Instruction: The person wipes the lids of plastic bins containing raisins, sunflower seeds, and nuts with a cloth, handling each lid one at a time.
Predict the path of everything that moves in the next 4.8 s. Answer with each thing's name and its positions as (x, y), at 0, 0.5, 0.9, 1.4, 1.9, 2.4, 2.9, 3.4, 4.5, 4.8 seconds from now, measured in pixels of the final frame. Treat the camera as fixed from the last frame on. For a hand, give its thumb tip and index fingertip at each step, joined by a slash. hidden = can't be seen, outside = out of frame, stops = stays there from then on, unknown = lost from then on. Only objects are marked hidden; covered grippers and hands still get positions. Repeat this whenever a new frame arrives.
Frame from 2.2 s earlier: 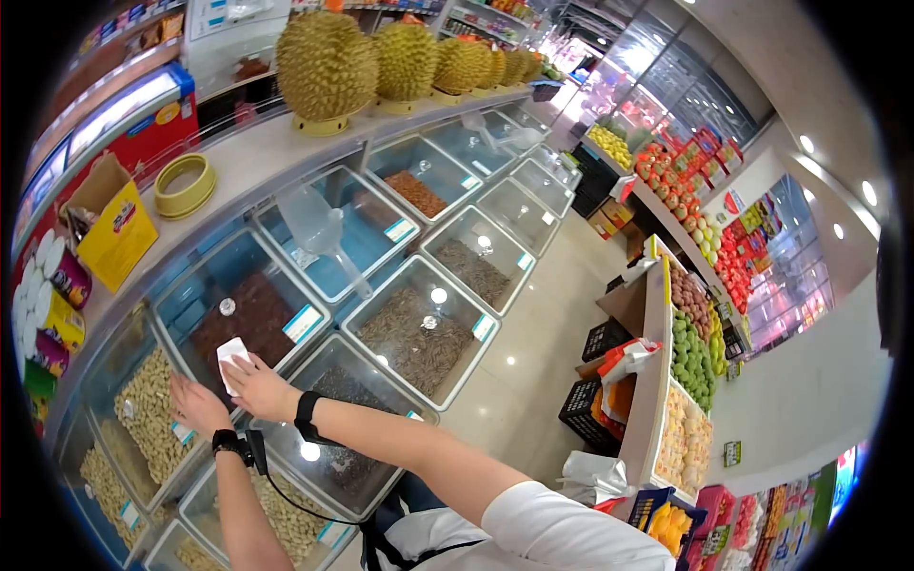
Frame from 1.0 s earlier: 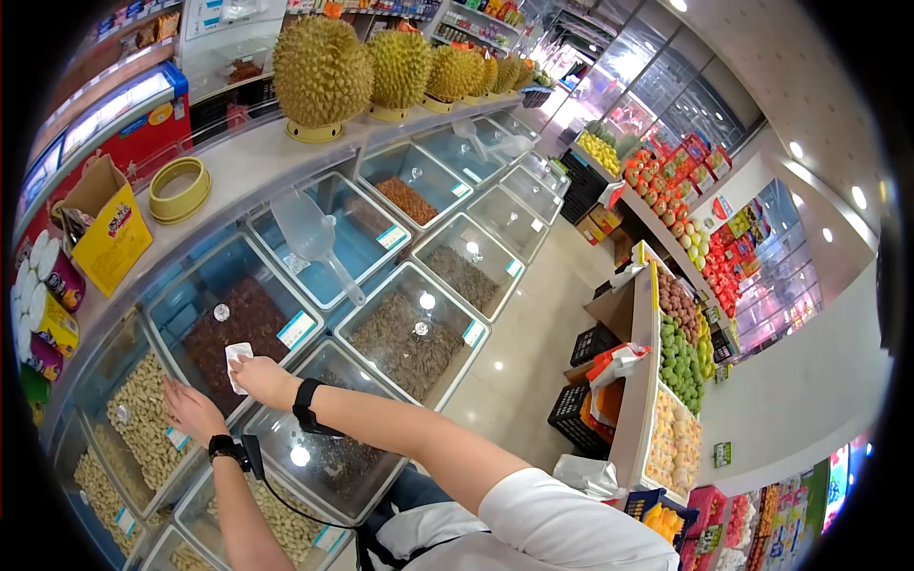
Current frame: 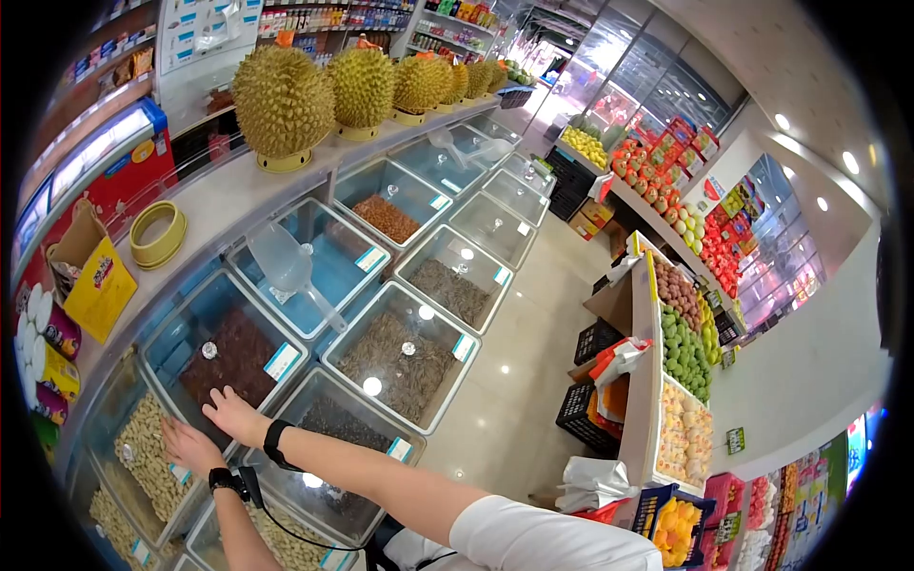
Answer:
white wiping cloth: (262, 401) (315, 404) (518, 396) (560, 417) (599, 378) (467, 344) (244, 383) (233, 359) (223, 417) (213, 413)
right hand: (229, 422)/(216, 408) (326, 402)/(317, 384) (543, 385)/(526, 376) (581, 404)/(558, 394) (611, 366)/(608, 354) (472, 331)/(462, 324) (241, 402)/(224, 388) (230, 354)/(225, 348) (230, 449)/(214, 420) (227, 449)/(208, 428)

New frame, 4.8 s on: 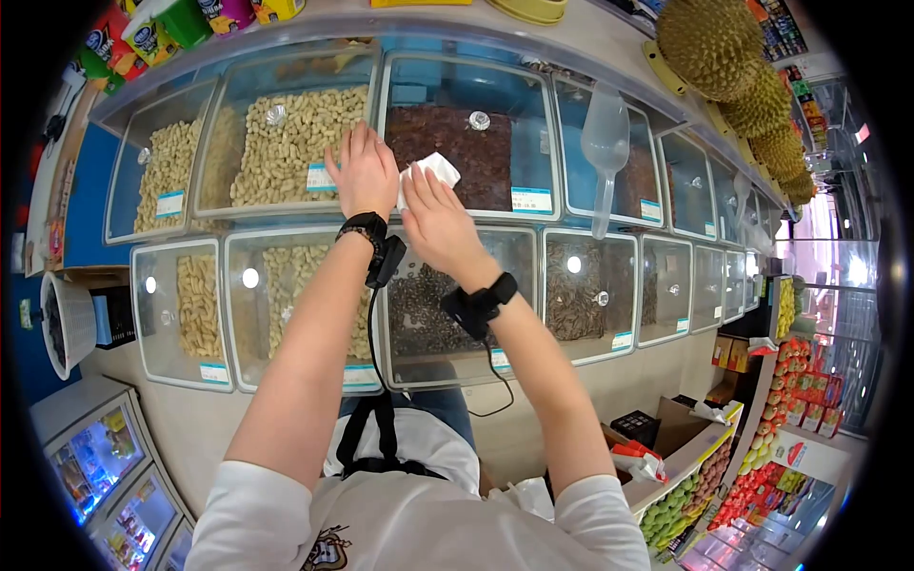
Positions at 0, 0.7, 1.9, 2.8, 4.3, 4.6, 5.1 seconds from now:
white wiping cloth: (434, 173) (423, 172) (418, 170) (457, 182) (619, 348) (639, 446) (615, 343)
right hand: (408, 214)/(411, 178) (410, 200)/(402, 180) (409, 188)/(398, 185) (459, 199)/(450, 181) (636, 360)/(628, 343) (648, 452)/(649, 449) (621, 347)/(621, 345)

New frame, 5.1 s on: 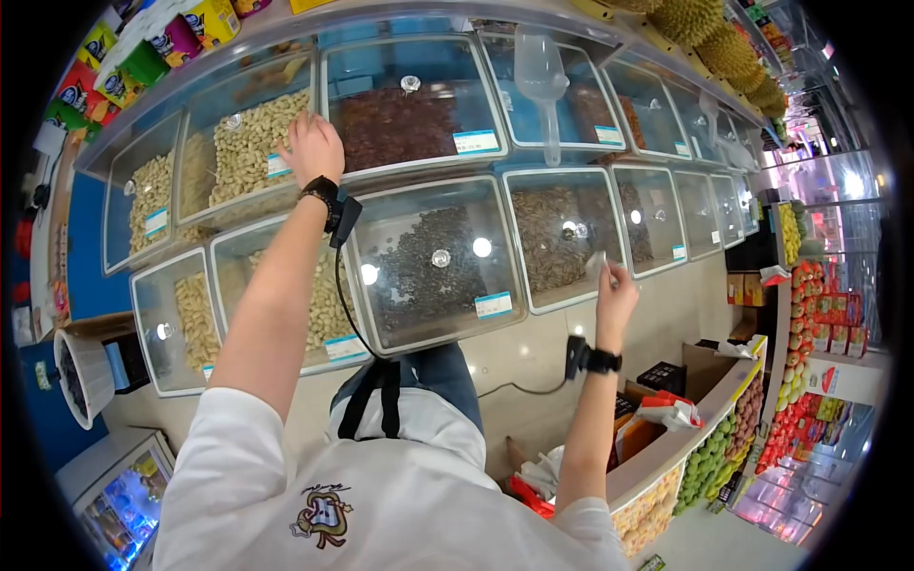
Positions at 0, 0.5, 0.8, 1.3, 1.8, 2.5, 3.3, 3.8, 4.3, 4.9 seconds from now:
white wiping cloth: (597, 266) (483, 196) (484, 185) (458, 194) (397, 209) (365, 237) (354, 209) (385, 303) (434, 197) (419, 233)
left hand: (320, 120)/(314, 116) (322, 121)/(316, 115) (323, 119)/(316, 115) (319, 129)/(310, 114) (242, 382)/(240, 389) (245, 367)/(244, 390) stops
right hand: (604, 267)/(605, 267) (473, 202)/(485, 186) (472, 190)/(475, 175) (436, 200)/(451, 181) (381, 229)/(385, 198) (373, 274)/(350, 250) (361, 231)/(344, 211) (400, 323)/(372, 304) (422, 218)/(422, 193) (435, 259)/(413, 233)

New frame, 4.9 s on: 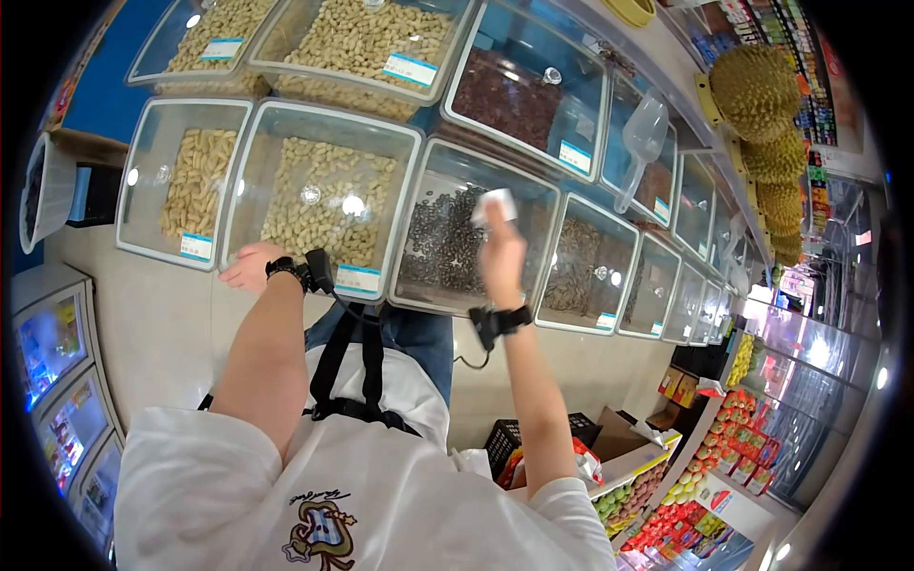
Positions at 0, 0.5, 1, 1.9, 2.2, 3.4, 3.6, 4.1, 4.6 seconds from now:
white wiping cloth: (494, 207) (504, 209) (462, 236) (508, 243) (478, 264) (420, 264) (427, 275) (441, 275) (446, 269)
right hand: (494, 237)/(489, 205) (485, 212)/(502, 194) (447, 266)/(450, 233) (499, 273)/(495, 240) (466, 291)/(469, 253) (420, 305)/(401, 273) (434, 313)/(412, 287) (438, 305)/(429, 286) (448, 275)/(448, 264)

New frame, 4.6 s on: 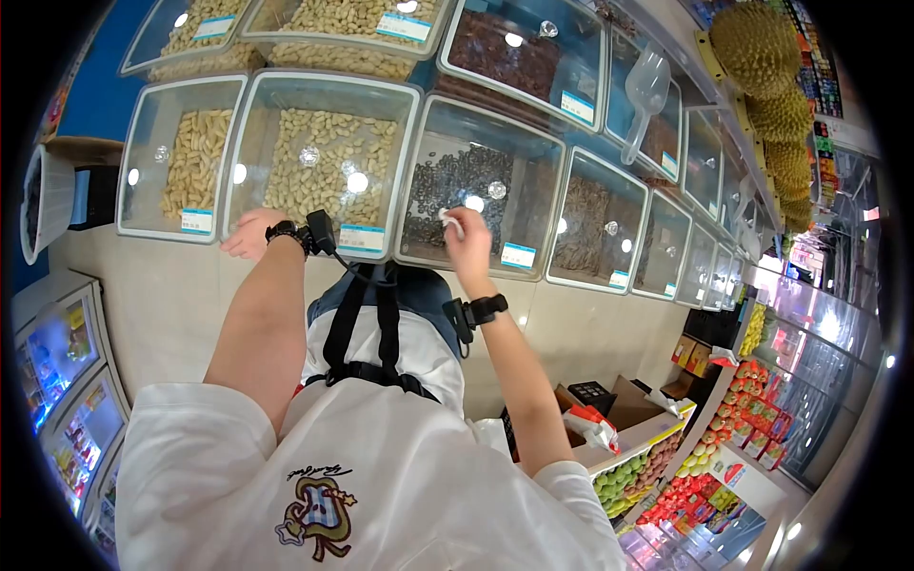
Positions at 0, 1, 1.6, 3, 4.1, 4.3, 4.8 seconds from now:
white wiping cloth: (451, 223) (580, 347) (554, 397) (513, 121) (531, 177) (546, 133) (530, 198)
left hand: (220, 301)/(211, 314) (228, 232)/(215, 240) (245, 222)/(230, 235) (237, 224)/(225, 249) (237, 227)/(226, 250) (237, 224)/(224, 252) (240, 222)/(231, 244)
right hand: (454, 229)/(454, 217) (591, 352)/(587, 345) (568, 393)/(563, 388) (508, 138)/(495, 116) (527, 196)/(521, 172) (549, 151)/(544, 130) (537, 212)/(527, 192)

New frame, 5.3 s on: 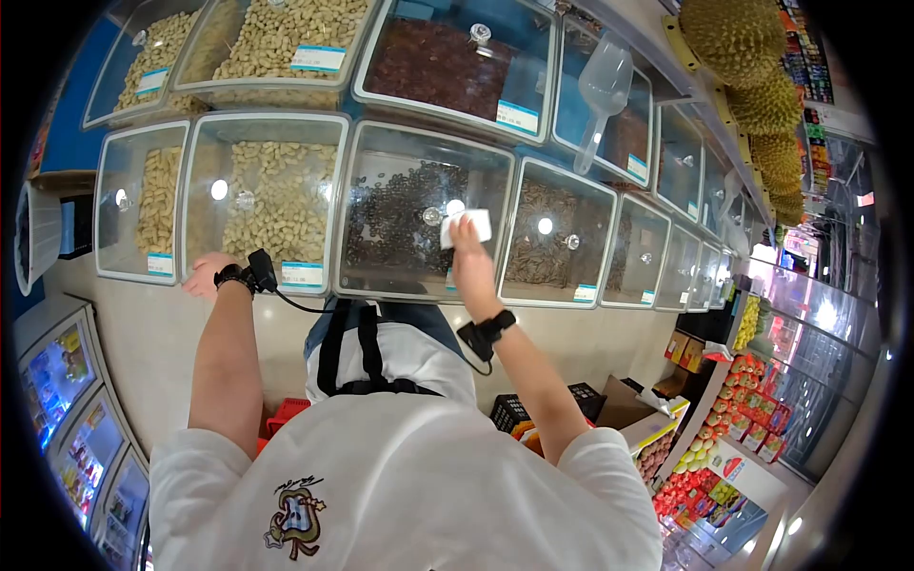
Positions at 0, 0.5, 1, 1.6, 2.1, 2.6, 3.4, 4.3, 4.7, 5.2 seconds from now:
white wiping cloth: (466, 227) (474, 201) (480, 222) (515, 191) (458, 237) (496, 275) (476, 293) (506, 205) (450, 240) (510, 206)
left hand: (197, 265)/(190, 287) (196, 266)/(189, 288) (195, 261)/(188, 283) (196, 259)/(189, 281) (201, 258)/(196, 279) (196, 253)/(188, 258) (454, 282)/(466, 272) (204, 269)/(180, 271) (195, 270)/(181, 285) (196, 272)/(198, 283)
right hand: (463, 251)/(457, 222) (466, 222)/(466, 194) (467, 245)/(473, 219) (513, 210)/(514, 190) (448, 260)/(448, 235) (520, 282)/(510, 257) (541, 262)/(494, 254) (496, 227)/(499, 201) (454, 264)/(446, 235) (496, 227)/(501, 202)

